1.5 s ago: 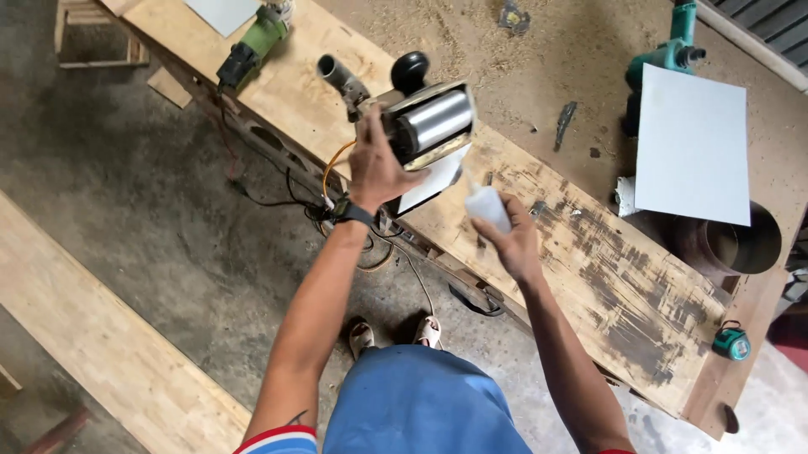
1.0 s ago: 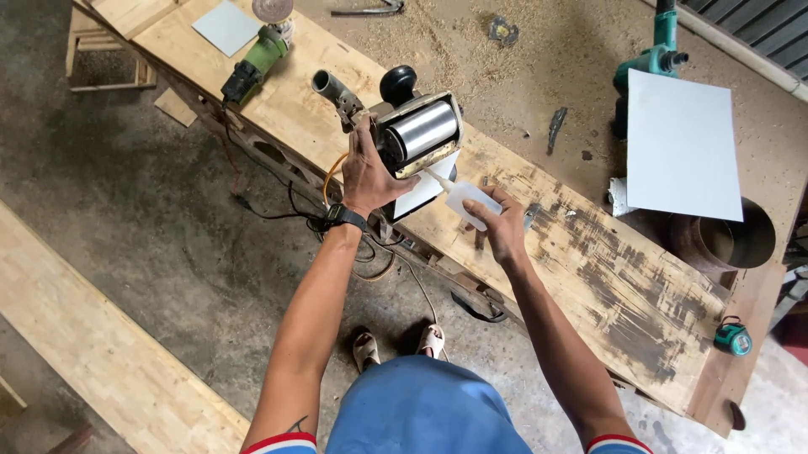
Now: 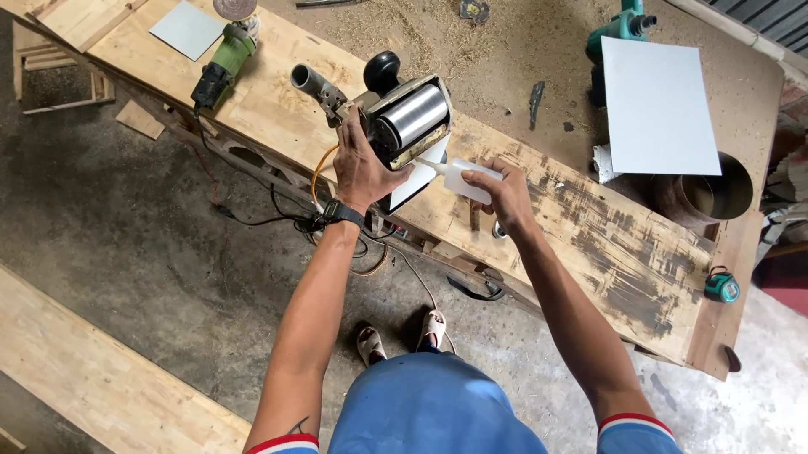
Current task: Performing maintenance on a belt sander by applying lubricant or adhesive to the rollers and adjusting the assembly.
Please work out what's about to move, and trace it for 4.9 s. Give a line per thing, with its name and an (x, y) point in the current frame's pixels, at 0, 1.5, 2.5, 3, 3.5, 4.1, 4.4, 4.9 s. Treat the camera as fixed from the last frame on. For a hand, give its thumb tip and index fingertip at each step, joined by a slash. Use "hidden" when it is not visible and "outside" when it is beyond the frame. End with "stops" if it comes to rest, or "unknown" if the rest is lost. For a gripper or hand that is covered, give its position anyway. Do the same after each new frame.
white plastic squeeze bottle: (470, 179) (474, 159) (475, 156) (501, 157) (495, 156) (494, 151) (493, 152) (510, 154)
right hand: (467, 176)/(474, 175) (464, 165)/(476, 152) (465, 163)/(477, 150) (495, 157)/(499, 152) (487, 158)/(495, 148) (484, 155)/(496, 143) (485, 157)/(496, 146) (504, 152)/(511, 146)

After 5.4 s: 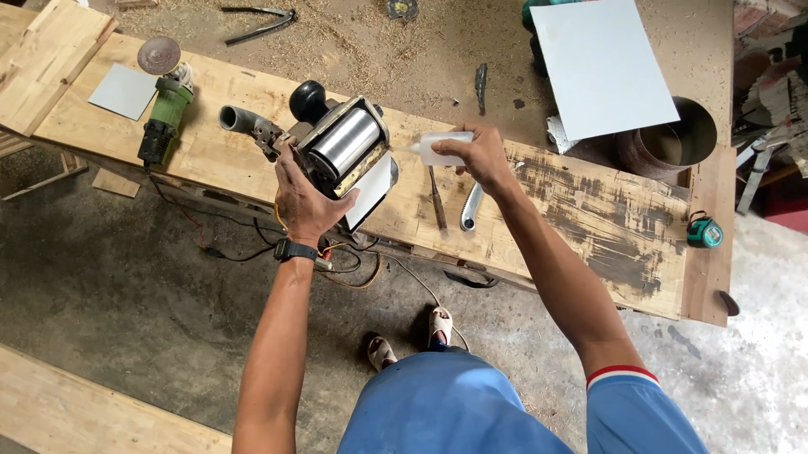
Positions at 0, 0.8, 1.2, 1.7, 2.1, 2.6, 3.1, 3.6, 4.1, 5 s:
white plastic squeeze bottle: (444, 148) (444, 145) (442, 155) (407, 179) (406, 177) (400, 172) (399, 169) (405, 169) (451, 169) (438, 164)
right hand: (436, 150)/(446, 143) (436, 146)/(447, 139) (434, 153)/(440, 148) (401, 184)/(404, 173) (397, 184)/(403, 170) (393, 182)/(400, 166) (388, 176)/(398, 160) (397, 172)/(404, 164) (452, 178)/(453, 155) (429, 163)/(435, 156)

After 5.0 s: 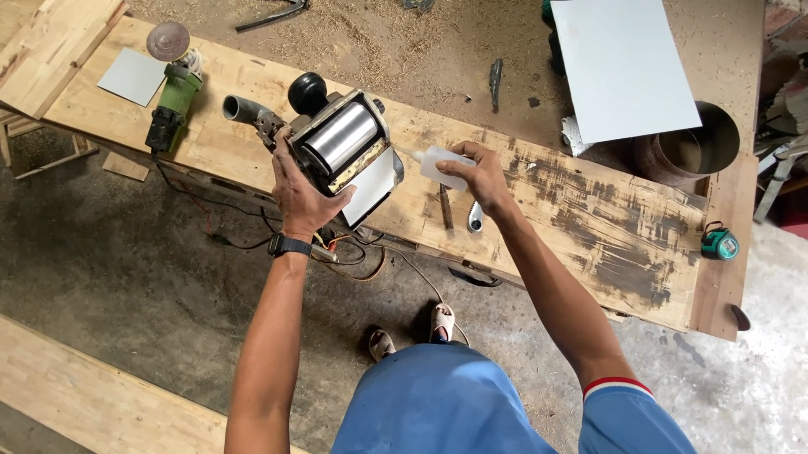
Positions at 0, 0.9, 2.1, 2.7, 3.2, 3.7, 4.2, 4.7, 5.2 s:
belt sander: (336, 159) (337, 154) (353, 120) (353, 106) (366, 126) (368, 124) (358, 116) (360, 119) (352, 115)
white plastic squeeze bottle: (446, 166) (443, 165) (571, 230) stops
silver utility knife: (476, 217) (476, 217) (476, 217) (483, 195) (484, 195) (449, 179) (418, 167) (417, 167) (416, 146)
left hand: (358, 188)/(283, 128) (356, 180)/(282, 125) (359, 142)/(290, 82) (361, 105)/(310, 49) (379, 118)/(346, 74) (385, 109)/(352, 62) (380, 113)/(353, 62) (379, 111)/(352, 66) (374, 113)/(342, 67)
right hand: (436, 166)/(443, 157) (436, 168)/(444, 154) (484, 228)/(510, 213) (475, 208)/(493, 196) (471, 205)/(492, 196) (451, 173)/(454, 165) (416, 149)/(421, 146) (418, 138)/(425, 128) (407, 127)/(414, 113)

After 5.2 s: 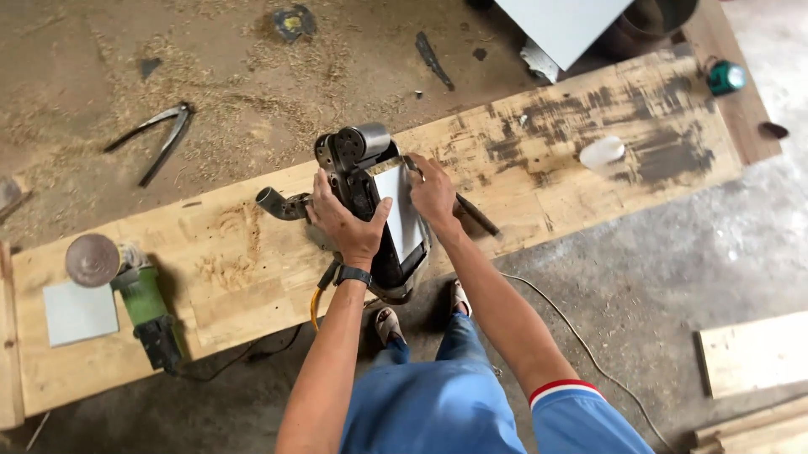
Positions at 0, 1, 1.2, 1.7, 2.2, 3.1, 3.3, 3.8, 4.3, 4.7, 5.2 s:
silver utility knife: (417, 178) (405, 173) (385, 183) (381, 183) (376, 185) (401, 168) (381, 177) (403, 168) (409, 170) (384, 191) (506, 212)
left hand: (388, 195)/(321, 170) (383, 197)/(321, 171) (358, 195)/(322, 170) (342, 197)/(322, 171) (341, 198)/(321, 172) (339, 198)/(322, 171) (340, 197)/(321, 170) (339, 197)/(322, 170) (342, 198)/(323, 171) (347, 199)/(324, 171) (384, 185)/(373, 155)
right hand: (409, 174)/(405, 155) (402, 176)/(398, 156) (384, 184)/(379, 161) (382, 187)/(373, 165) (372, 184)/(362, 164) (397, 174)/(391, 155) (381, 182)/(373, 161) (400, 171)/(393, 152) (398, 176)/(391, 156) (392, 191)/(383, 168) (501, 172)/(506, 150)

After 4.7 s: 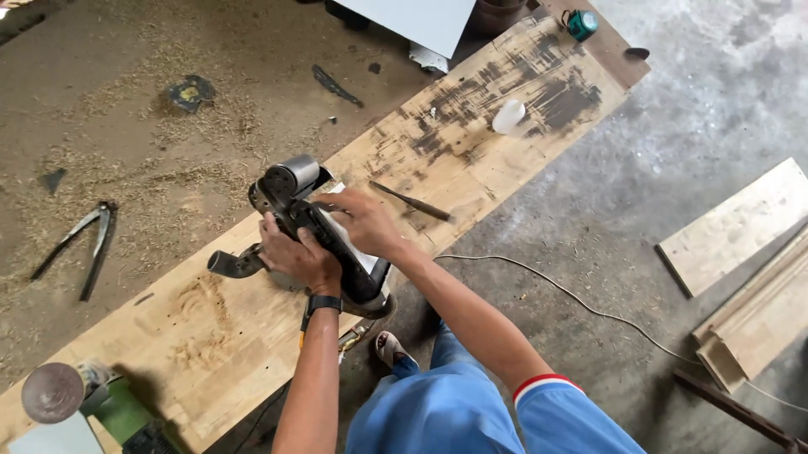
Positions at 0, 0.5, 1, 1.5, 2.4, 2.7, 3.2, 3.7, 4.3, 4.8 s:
belt sander: (313, 235) (322, 219) (324, 224) (318, 231) (324, 241) (307, 236) (263, 267) (314, 253) (332, 240) (332, 244)
silver utility knife: (331, 209) (452, 194) (455, 159) stops
brown sanding block: outside outside outside outside outside outside (41, 323) (136, 287) (397, 220) (359, 188)
left hand: (298, 228)/(267, 212) (328, 203)/(307, 179) (332, 204)/(322, 189) (329, 222)/(306, 212) outside (91, 268)/(81, 254) (141, 243)/(156, 229) (132, 311)/(181, 297) (340, 263)/(310, 241) (294, 216)/(284, 229)
right hand: (339, 207)/(322, 189) (434, 160)/(431, 140) (432, 137)/(435, 114) (346, 215)/(333, 183) (370, 222)/(366, 211) (371, 233)/(381, 222) (329, 259)/(340, 243) (387, 222)/(371, 230) (414, 200)/(380, 203) (351, 189)/(349, 164)

